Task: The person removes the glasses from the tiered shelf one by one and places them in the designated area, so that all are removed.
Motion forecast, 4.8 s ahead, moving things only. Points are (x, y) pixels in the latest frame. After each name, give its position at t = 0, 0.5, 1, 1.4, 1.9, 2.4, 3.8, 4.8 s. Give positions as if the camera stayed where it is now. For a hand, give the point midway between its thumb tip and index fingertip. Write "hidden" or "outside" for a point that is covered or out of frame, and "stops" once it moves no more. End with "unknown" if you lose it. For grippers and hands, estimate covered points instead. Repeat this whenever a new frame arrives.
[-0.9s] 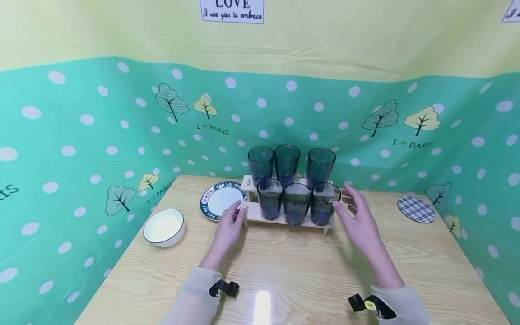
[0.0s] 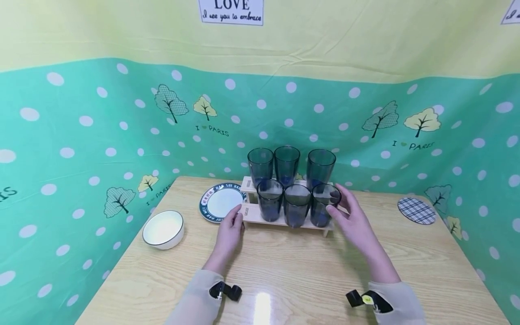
dark tinted glass: (324, 205) (325, 205) (325, 205) (328, 207) (341, 208) (355, 205) (361, 211) (360, 212)
right hand: (331, 196) (327, 195) (326, 197) (329, 199) (344, 199) (360, 196) (367, 204) (372, 195)

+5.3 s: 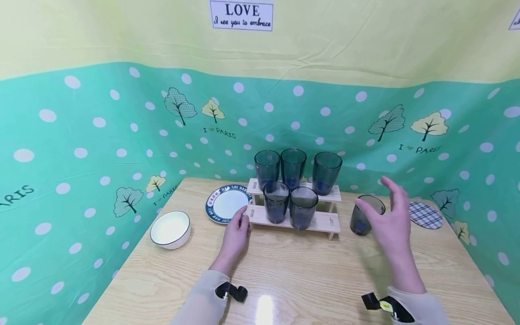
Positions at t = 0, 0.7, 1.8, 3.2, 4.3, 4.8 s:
dark tinted glass: (303, 209) (303, 209) (303, 208) (326, 217) (397, 234) (402, 227)
right hand: (370, 188) (316, 191) (302, 201) (325, 210) (403, 226) (412, 220)

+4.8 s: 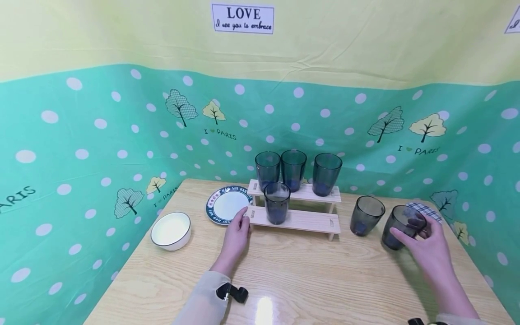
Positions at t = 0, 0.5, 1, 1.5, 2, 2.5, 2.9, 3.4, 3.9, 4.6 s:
dark tinted glass: (402, 227) (398, 223) (395, 221) stops
right hand: (411, 220) (406, 216) (401, 216) (407, 213) (395, 204) (342, 198) (307, 196) (284, 198) (276, 196) (275, 197)

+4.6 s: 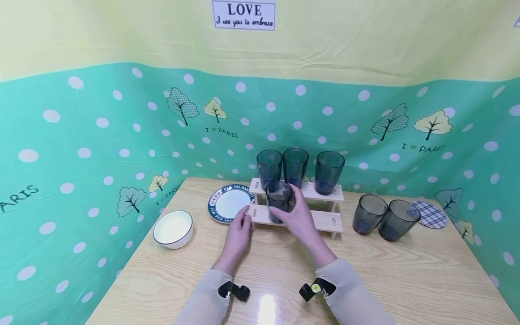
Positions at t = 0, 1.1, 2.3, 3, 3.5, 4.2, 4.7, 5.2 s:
dark tinted glass: (279, 202) (305, 214) (396, 240) (437, 242) (440, 235) (431, 228) stops
right hand: (277, 196) (303, 208) (400, 234) (446, 235) (451, 229) (438, 223) (437, 223) (448, 221)

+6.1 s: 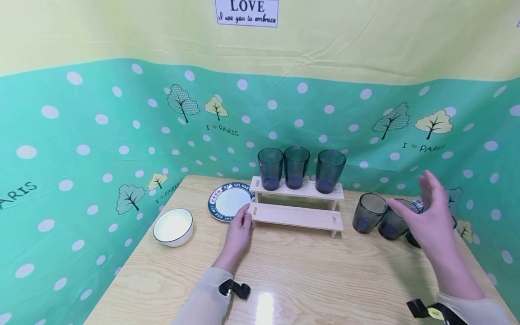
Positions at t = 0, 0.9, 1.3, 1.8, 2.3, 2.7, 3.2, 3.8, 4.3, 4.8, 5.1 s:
dark tinted glass: (329, 172) (329, 172) (330, 171) (329, 172) (330, 172) (330, 176) (336, 187) (353, 210) (368, 226) (375, 234) (375, 236)
right hand: (409, 185) (343, 163) (334, 160) (332, 159) (331, 160) (332, 164) (336, 177) (354, 200) (370, 217) (378, 225) (378, 229)

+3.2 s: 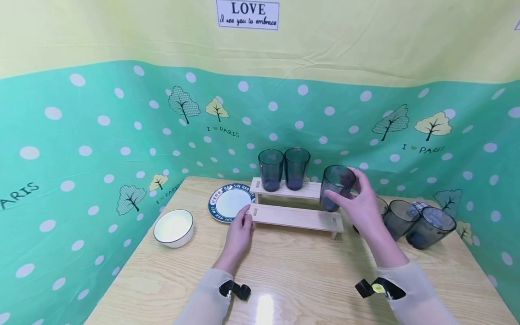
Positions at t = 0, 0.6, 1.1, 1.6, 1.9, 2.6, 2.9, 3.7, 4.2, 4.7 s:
dark tinted glass: (336, 188) (353, 211) (368, 227) (375, 235) (375, 236) stops
right hand: (337, 178) (354, 201) (370, 218) (378, 226) (378, 230) (378, 232) (379, 232) (386, 227) (378, 202) (340, 177)

